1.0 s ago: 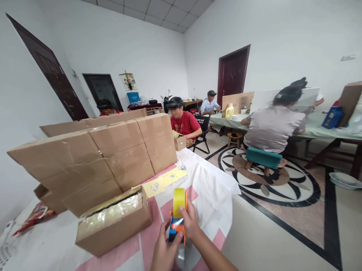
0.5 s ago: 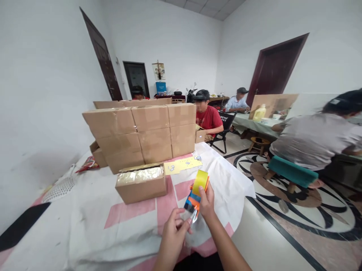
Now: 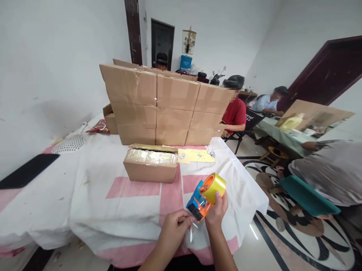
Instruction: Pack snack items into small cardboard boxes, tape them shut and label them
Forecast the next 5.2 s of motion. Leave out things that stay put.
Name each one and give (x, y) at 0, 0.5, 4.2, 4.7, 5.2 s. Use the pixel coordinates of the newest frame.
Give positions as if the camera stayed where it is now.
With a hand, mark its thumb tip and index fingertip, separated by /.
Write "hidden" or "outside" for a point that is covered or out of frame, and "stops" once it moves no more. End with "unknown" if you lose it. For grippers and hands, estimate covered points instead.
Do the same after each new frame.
blue and orange tape dispenser with yellow roll: (206, 197) (202, 201) (213, 180) (211, 179) (211, 179)
right hand: (217, 190)/(214, 185) (213, 188)/(209, 188) (228, 173)/(217, 171) (206, 196)/(203, 193) (169, 222)/(170, 231)

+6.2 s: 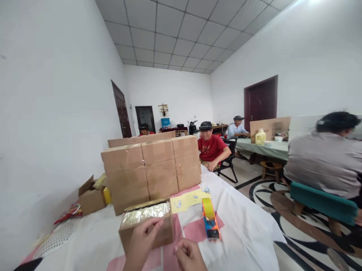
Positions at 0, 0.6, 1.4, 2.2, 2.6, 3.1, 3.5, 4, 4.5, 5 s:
strip of clear tape: (169, 233) (158, 229) (159, 221) (156, 204) (158, 200) (164, 204) (160, 207) (171, 199) (168, 209) (169, 208)
left hand: (161, 220)/(161, 222) (156, 229)/(161, 231) (154, 235)/(158, 239) (151, 232)/(153, 228) (158, 226)/(156, 212) (161, 230)/(159, 217) (161, 229)/(159, 219) stops
right hand: (173, 244)/(176, 255) (155, 230)/(159, 237) (158, 210)/(162, 214) (156, 203)/(161, 205) (158, 198)/(162, 200) (164, 200)/(168, 198) (159, 203)/(163, 198) (180, 188)/(180, 190) (177, 204)/(177, 200) (176, 205)/(177, 201)

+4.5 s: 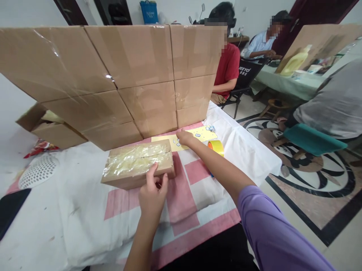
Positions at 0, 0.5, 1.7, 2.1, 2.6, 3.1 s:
strip of clear tape: (169, 150) (169, 149) (171, 147) (176, 155) (173, 158) (172, 157)
right hand: (177, 142)/(178, 137) (177, 143)/(177, 139) (174, 137)/(175, 135) (178, 156)/(180, 156) (173, 159)/(175, 159) (173, 159)/(170, 159)

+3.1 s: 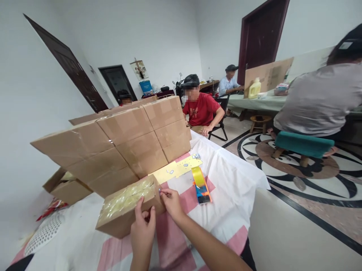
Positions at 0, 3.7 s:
small cardboard box: (67, 187) (13, 222)
left hand: (152, 208)/(142, 198) (14, 240)/(13, 249)
right hand: (160, 192)/(158, 193) (171, 173)/(173, 167)

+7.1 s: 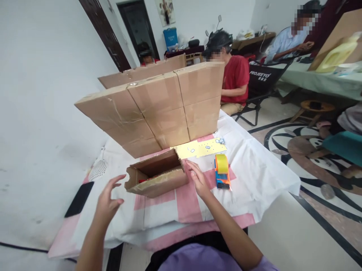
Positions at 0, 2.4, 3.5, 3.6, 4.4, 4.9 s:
blue and orange tape dispenser with yellow roll: (222, 171) (222, 171) (219, 171) (220, 174) (230, 174) (210, 191)
left hand: (122, 196)/(123, 175) (146, 195)/(139, 173) (167, 184)/(165, 170) (170, 188)/(171, 177) (206, 222)/(202, 232) (214, 209)/(213, 204)
right hand: (191, 172)/(185, 163) (184, 173)/(182, 155) (215, 166)/(214, 164) (216, 169)/(214, 168) (249, 170)/(225, 168) (222, 193)/(213, 197)

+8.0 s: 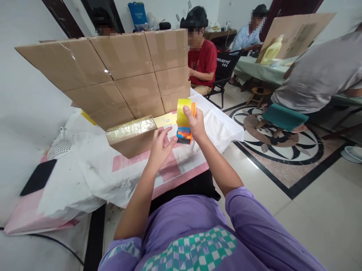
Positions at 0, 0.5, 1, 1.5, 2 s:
blue and orange tape dispenser with yellow roll: (185, 120) (182, 120) (187, 135) (187, 126) (173, 121)
left hand: (176, 138)/(174, 132) (182, 141)/(186, 146) (166, 155)/(167, 158) (139, 142)/(139, 137) (142, 148)/(131, 137)
right hand: (184, 104)/(186, 116) (196, 99)/(186, 113) (206, 112)/(199, 127) (186, 109)/(187, 118) (144, 139)/(145, 135)

